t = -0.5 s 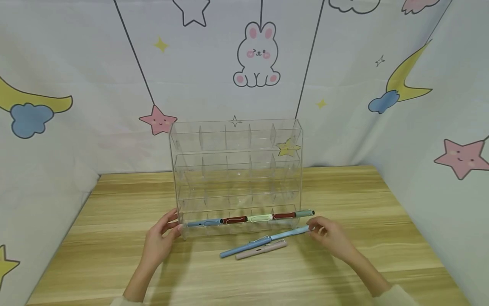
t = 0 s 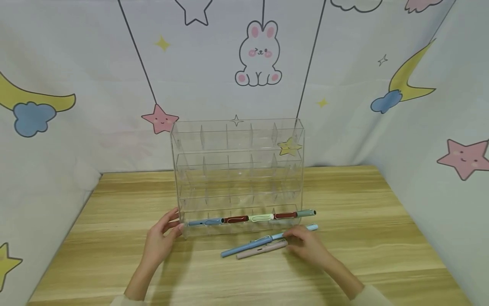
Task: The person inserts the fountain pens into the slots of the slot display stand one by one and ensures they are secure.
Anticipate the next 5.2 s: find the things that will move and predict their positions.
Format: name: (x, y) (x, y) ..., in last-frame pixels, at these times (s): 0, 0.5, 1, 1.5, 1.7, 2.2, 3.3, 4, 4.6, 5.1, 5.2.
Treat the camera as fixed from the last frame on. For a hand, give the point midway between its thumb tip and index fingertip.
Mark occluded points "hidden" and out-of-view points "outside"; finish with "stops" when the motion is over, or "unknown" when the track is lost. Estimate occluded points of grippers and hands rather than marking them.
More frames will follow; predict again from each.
pale pink fountain pen: (262, 250) (262, 250) (261, 257) (261, 256) (262, 257) (265, 257) (241, 203) (220, 190) (207, 193) stops
right hand: (280, 240) (274, 243) (273, 248) (273, 251) (274, 252) (277, 249) (253, 197) (230, 186) (215, 190) stops

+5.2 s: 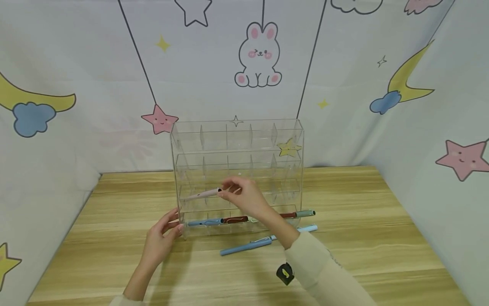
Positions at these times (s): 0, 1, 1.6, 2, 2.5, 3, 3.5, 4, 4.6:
right hand: (216, 189) (215, 190) (215, 191) (221, 195) (235, 206) (250, 231) (254, 244) (254, 243) (255, 247)

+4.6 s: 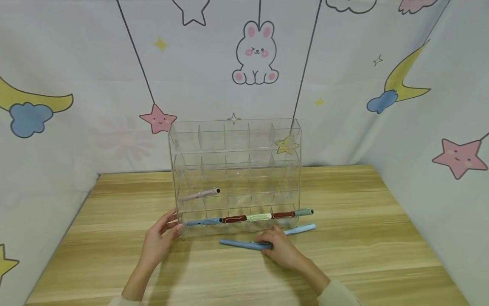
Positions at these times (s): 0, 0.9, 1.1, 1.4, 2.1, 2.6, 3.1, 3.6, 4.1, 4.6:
medium blue fountain pen: (246, 245) (247, 251) (247, 244) (250, 218) (243, 192) (233, 191) (225, 192) stops
right hand: (254, 246) (257, 246) (259, 239) (264, 215) (252, 192) (239, 190) (231, 190) (235, 186) stops

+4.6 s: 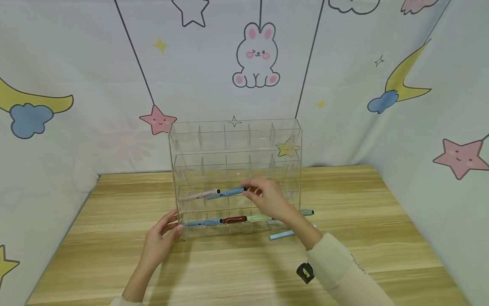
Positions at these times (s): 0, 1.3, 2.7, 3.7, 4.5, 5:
light blue fountain pen: (293, 232) (293, 232) (293, 232) (296, 235) (310, 233) (301, 206)
right hand: (237, 190) (263, 187) (302, 227) (303, 234) (319, 230) (311, 207)

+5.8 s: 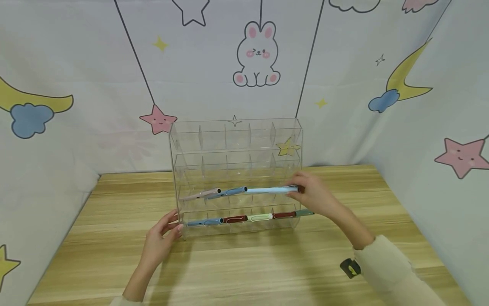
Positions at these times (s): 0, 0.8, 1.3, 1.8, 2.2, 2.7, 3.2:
light blue fountain pen: (272, 190) (256, 191) stops
right hand: (280, 191) (262, 187) (260, 185) (264, 188) stops

